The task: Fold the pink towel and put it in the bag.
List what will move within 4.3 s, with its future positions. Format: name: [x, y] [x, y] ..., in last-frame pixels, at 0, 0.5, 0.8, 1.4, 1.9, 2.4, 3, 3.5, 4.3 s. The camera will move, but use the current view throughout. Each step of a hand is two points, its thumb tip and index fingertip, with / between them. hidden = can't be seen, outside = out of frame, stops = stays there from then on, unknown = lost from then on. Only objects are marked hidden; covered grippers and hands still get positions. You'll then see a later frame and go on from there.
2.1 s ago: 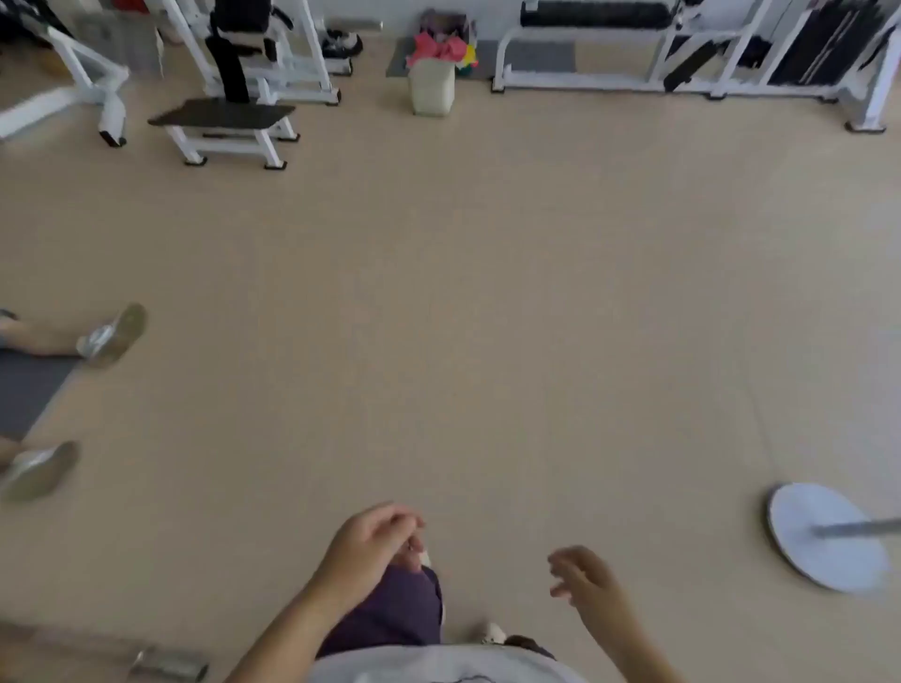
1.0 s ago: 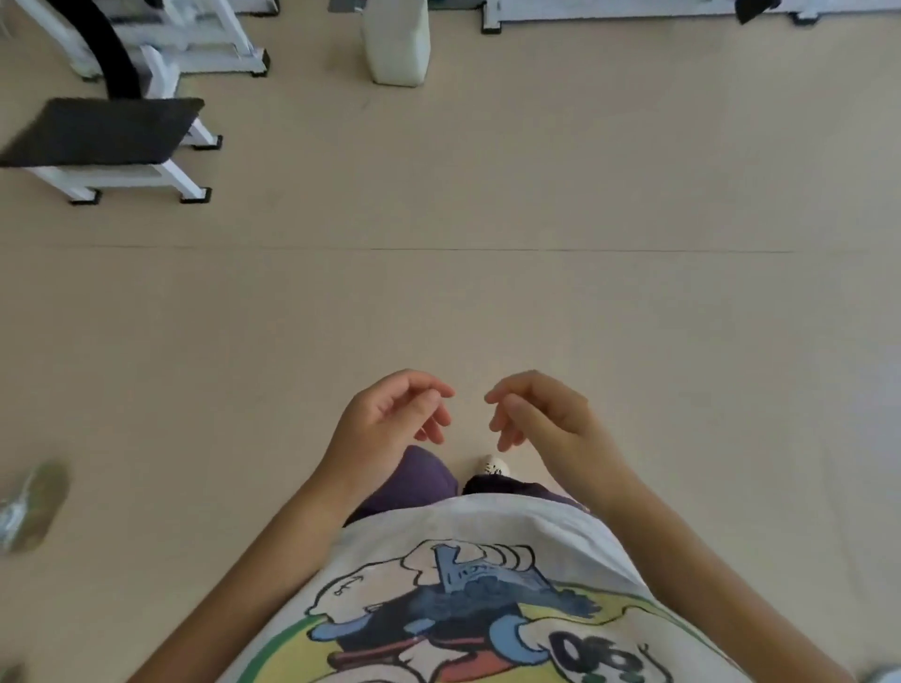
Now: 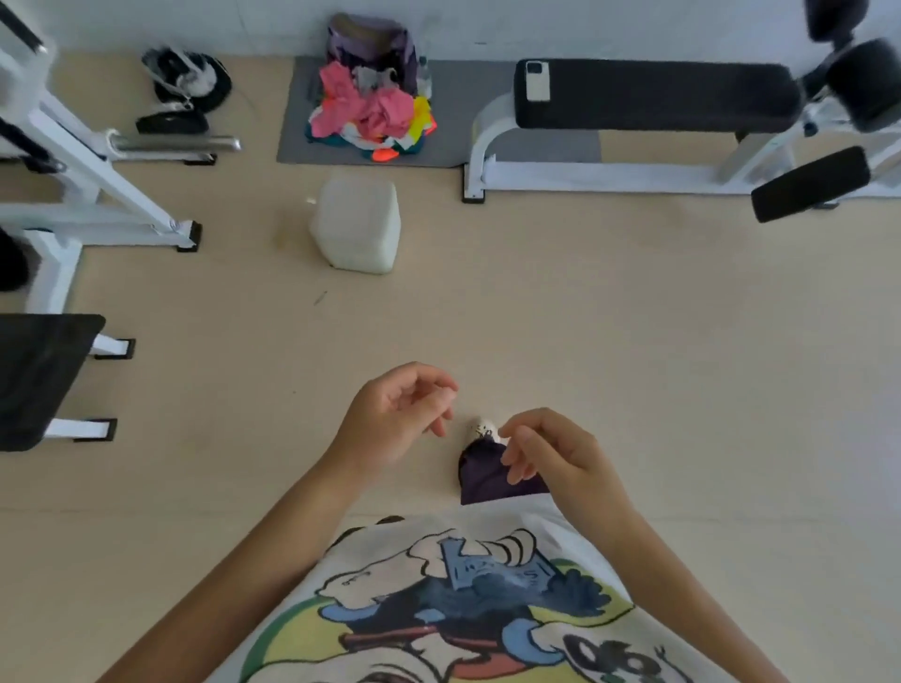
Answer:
pink towel: [384, 113] [384, 113] [384, 113] [384, 113] [384, 113] [384, 115] [369, 73] [348, 6] [360, 6]
left hand: [447, 395]/[458, 395] [367, 91]/[374, 73] outside outside outside [378, 79]/[381, 77] [365, 37]/[363, 39] outside outside
right hand: [520, 433]/[504, 441] [417, 22]/[404, 25] outside outside outside [392, 88]/[395, 87] [376, 48]/[389, 53] outside outside

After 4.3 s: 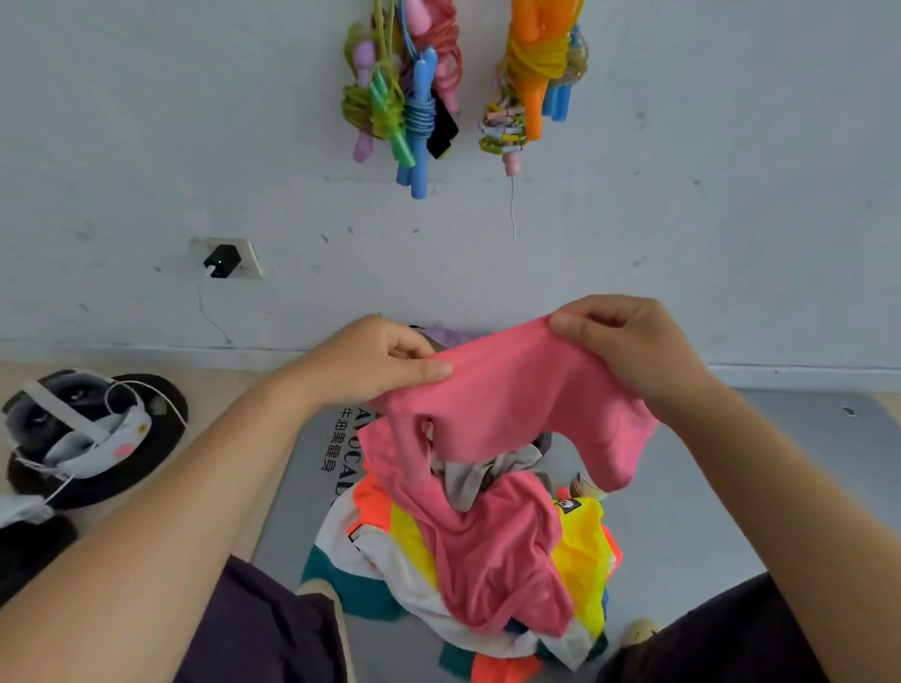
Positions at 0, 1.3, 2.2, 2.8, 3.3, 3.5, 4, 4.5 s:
pink towel: [514, 394] [486, 475] [471, 496] [495, 458] [476, 521] [478, 494] [510, 507] [499, 459]
left hand: [450, 368]/[441, 381] [462, 358]/[442, 380] [487, 391]/[470, 412] [445, 380]/[452, 345] [475, 377]/[477, 340] [473, 385]/[475, 366] [487, 382]/[481, 374] [499, 390]/[496, 366]
right hand: [553, 319]/[550, 325] [535, 356]/[540, 362] [518, 400]/[511, 387] [524, 393]/[525, 377] [511, 416]/[505, 404] [507, 405]/[515, 418] [493, 417]/[497, 411] [515, 370]/[516, 366]

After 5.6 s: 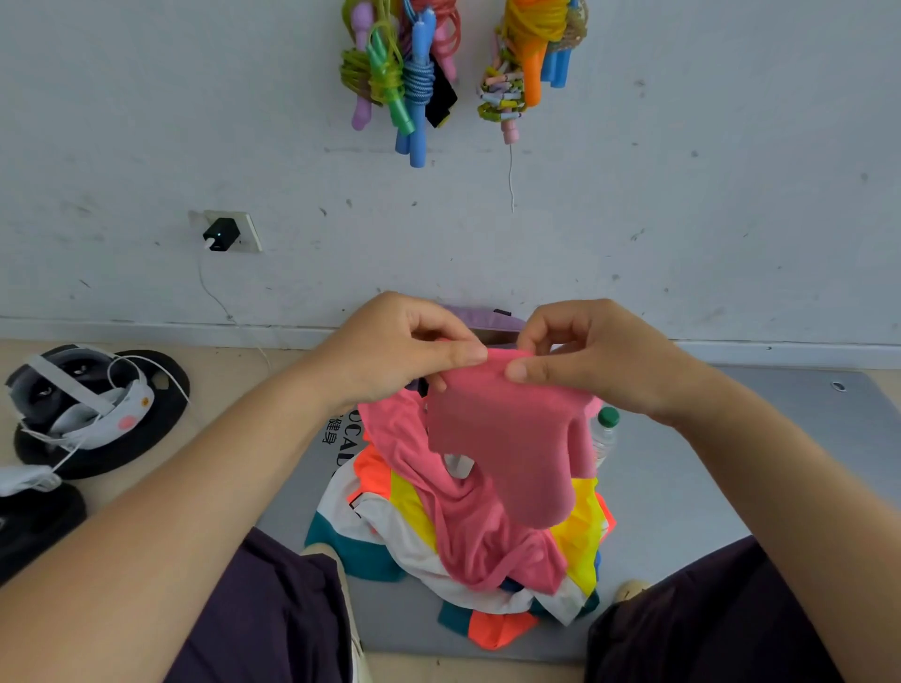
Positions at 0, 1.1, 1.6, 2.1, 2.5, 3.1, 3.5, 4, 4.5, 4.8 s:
pink towel: [514, 423] [478, 376] [483, 364] [473, 370] [483, 452] [522, 422] [457, 411] [458, 361] [504, 410] [493, 370]
left hand: [484, 350]/[484, 352] [390, 311]/[394, 304] [384, 288]/[369, 299] [408, 302]/[400, 301] [472, 329]/[480, 333] [508, 357]/[510, 341] [444, 317]/[444, 309] [437, 304]/[449, 290] [436, 335]/[442, 336] [439, 307]/[447, 317]
right hand: [507, 370]/[522, 366] [588, 315]/[582, 315] [574, 295]/[592, 314] [539, 337]/[546, 322] [500, 353]/[499, 348] [504, 345]/[521, 353] [551, 348]/[557, 342] [535, 365]/[531, 349] [558, 346]/[567, 335] [559, 328]/[557, 324]

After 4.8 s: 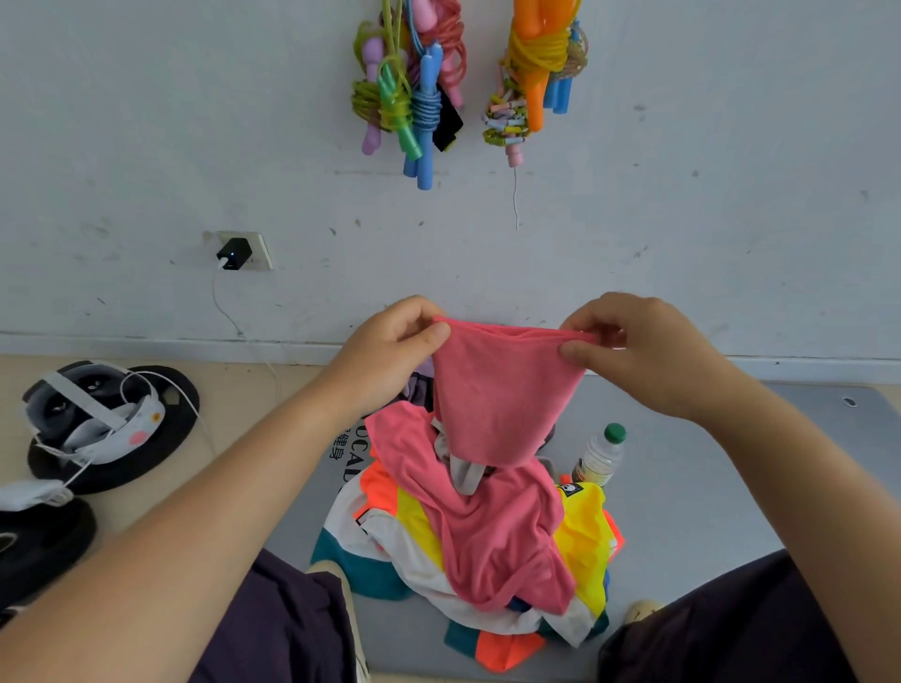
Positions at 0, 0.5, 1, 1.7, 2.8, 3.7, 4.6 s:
pink towel: [500, 387] [508, 368] [505, 370] [497, 380] [494, 366] [503, 372] [519, 317]
left hand: [447, 326]/[454, 336] [520, 381]/[515, 362] [458, 300]/[451, 332] [448, 338]/[449, 305] [454, 329]/[467, 327] [458, 328]/[422, 348] [440, 326]/[432, 328]
right hand: [564, 347]/[562, 342] [591, 263]/[605, 290] [562, 310]/[547, 299] [558, 336]/[555, 317] [550, 351]/[537, 329] [555, 331]/[542, 348] [506, 296]/[515, 302]

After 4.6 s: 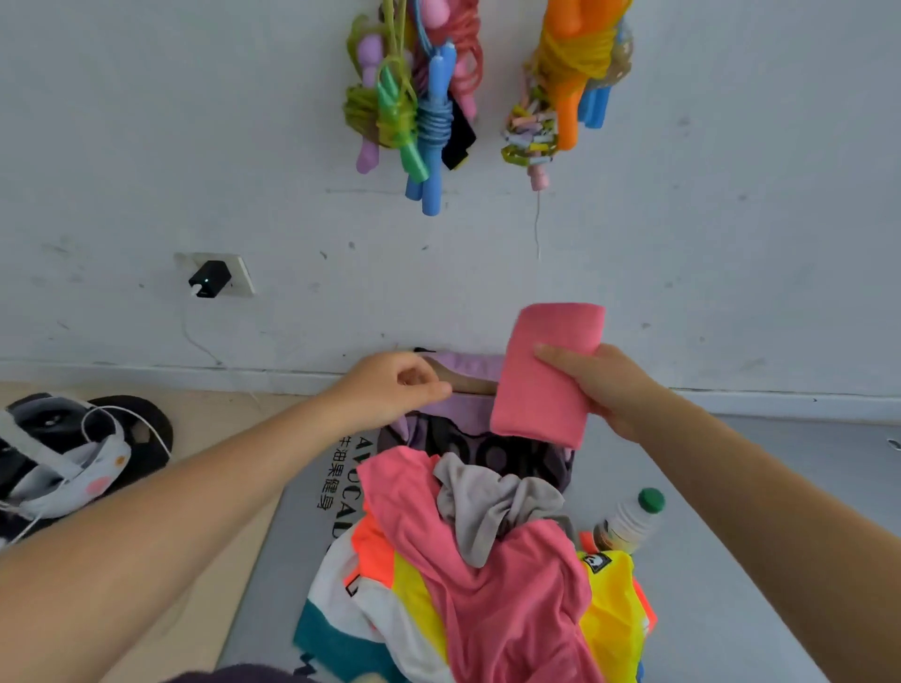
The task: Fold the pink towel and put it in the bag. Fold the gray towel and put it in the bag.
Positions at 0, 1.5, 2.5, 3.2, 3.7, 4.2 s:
pink towel: [546, 373] [444, 431] [424, 434] [426, 421] stops
purple duffel bag: [465, 415] [486, 415] [483, 432] [448, 435] stops
clear water bottle with green cap: [628, 522] [628, 522] [628, 522] [628, 522] [635, 516] [603, 432]
left hand: [449, 386]/[439, 385] [429, 444]/[410, 452] [415, 454]/[403, 390] [517, 439]/[511, 446] [663, 484]/[664, 500] [612, 424]/[605, 412]
right hand: [532, 350]/[540, 353] [436, 417]/[443, 414] [416, 433]/[422, 433] [590, 414]/[581, 418] [617, 523]/[640, 491] [596, 437]/[608, 417]

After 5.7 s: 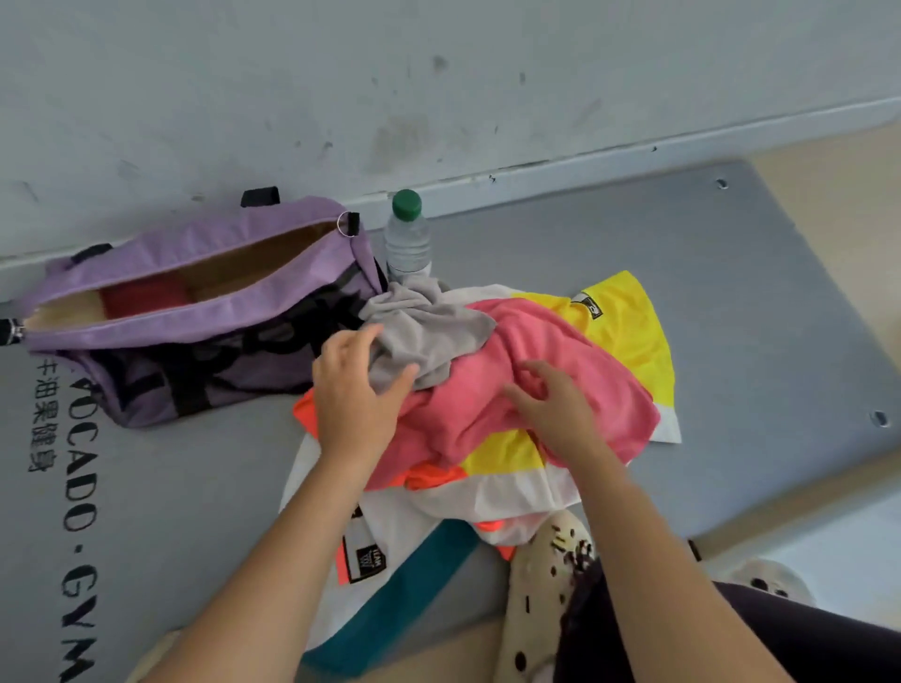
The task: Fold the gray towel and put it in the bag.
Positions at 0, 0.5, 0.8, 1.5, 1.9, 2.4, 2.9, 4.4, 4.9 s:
gray towel: [422, 331] [399, 354] [74, 498] hidden hidden outside outside hidden hidden
pile of colorful clothes: [486, 430] [460, 462] stops
left hand: [413, 367]/[384, 337] [370, 338]/[365, 361] unknown
right hand: [502, 386]/[517, 367] [414, 358]/[428, 328] unknown

